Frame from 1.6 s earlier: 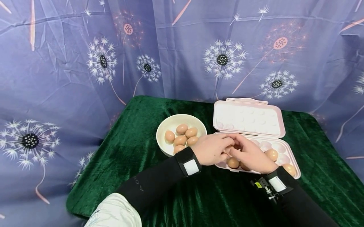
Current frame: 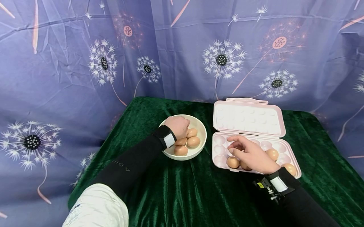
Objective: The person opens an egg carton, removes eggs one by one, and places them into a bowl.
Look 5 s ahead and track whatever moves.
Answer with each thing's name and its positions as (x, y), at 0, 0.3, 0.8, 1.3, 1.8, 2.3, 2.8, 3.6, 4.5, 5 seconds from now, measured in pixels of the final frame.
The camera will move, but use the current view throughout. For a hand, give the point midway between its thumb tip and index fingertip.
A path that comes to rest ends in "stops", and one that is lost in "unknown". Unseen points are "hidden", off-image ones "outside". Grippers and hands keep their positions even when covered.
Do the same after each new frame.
right hand: (231, 145) (231, 145) (231, 146) (232, 146) (232, 146) (235, 144) (245, 143) (268, 150) stops

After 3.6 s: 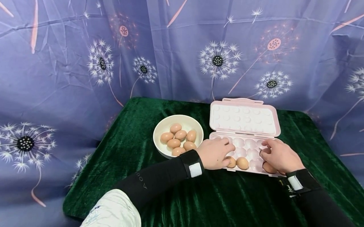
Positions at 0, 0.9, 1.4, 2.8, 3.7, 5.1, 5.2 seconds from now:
brown egg: (266, 152) (265, 152) (265, 153) (236, 140) (213, 138) (186, 141) (186, 141)
left hand: (233, 155) (232, 154) (232, 152) (237, 143) (217, 138) (191, 141) (190, 142)
right hand: (264, 149) (262, 153) (263, 151) (232, 135) (227, 137) (232, 141) (232, 141)

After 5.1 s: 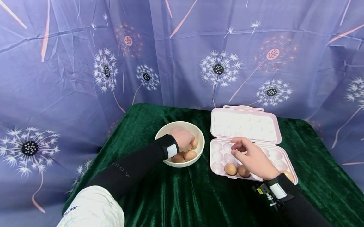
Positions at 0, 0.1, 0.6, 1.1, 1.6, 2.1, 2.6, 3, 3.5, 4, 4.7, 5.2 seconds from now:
brown egg: (271, 176) (271, 176) (271, 176) (271, 176) (271, 176) (271, 176) (271, 176) (271, 174) (272, 173) (272, 170) (249, 155) (233, 153)
left hand: (192, 147) (192, 148) (191, 148) (195, 143) (218, 138) (235, 152) (234, 152) (234, 152) (235, 153) (235, 152) (236, 150) (237, 153)
right hand: (233, 147) (233, 147) (233, 148) (234, 148) (238, 147) (259, 145) (273, 154) (267, 171) (269, 174) (268, 169) (250, 149) (235, 145)

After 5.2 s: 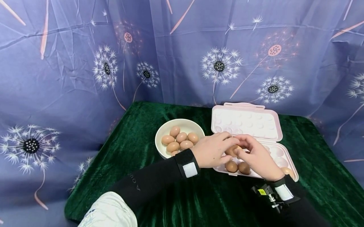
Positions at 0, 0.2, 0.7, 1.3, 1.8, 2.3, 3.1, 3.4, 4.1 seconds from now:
brown egg: (234, 151) (231, 151) (228, 151) (220, 147) (186, 132) (177, 138) stops
left hand: (238, 151) (237, 152) (234, 151) (223, 148) (188, 135) (181, 137) (201, 135) (215, 142) (228, 153)
right hand: (236, 143) (233, 142) (230, 143) (232, 146) (239, 146) (241, 147) (237, 153) (232, 158) (229, 165)

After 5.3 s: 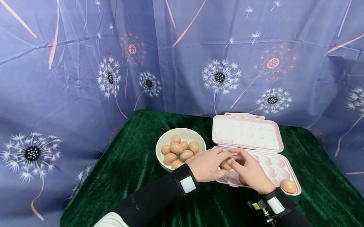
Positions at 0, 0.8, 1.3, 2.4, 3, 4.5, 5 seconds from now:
brown egg: (226, 165) (223, 164) (194, 156) (182, 155) (179, 155) stops
brown egg: (243, 180) (243, 180) (243, 180) (243, 180) (245, 177) (247, 169) (242, 157)
left hand: (231, 165) (229, 163) (200, 157) (186, 155) (216, 159) (231, 167) (234, 162)
right hand: (230, 156) (227, 157) (236, 159) (243, 163) (243, 176) (246, 164) (245, 152)

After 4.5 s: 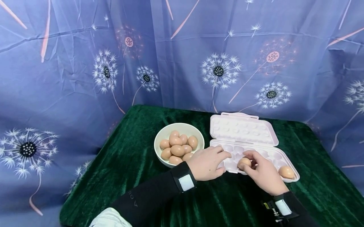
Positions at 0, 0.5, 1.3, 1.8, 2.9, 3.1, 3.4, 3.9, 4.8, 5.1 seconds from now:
brown egg: (245, 164) (241, 152) (224, 151) (200, 138) (188, 140) (187, 139) stops
brown egg: (287, 173) (287, 173) (287, 173) (287, 173) (287, 173) (287, 173) (287, 173) (285, 165) (289, 166) (287, 160)
left hand: (229, 162) (232, 158) (229, 152) (204, 139) (193, 140) (200, 140) (209, 144) (226, 157) (231, 165) (230, 163)
right hand: (244, 159) (243, 147) (229, 144) (235, 146) (239, 150) (244, 151) (256, 154) (284, 158) (289, 161) (287, 155)

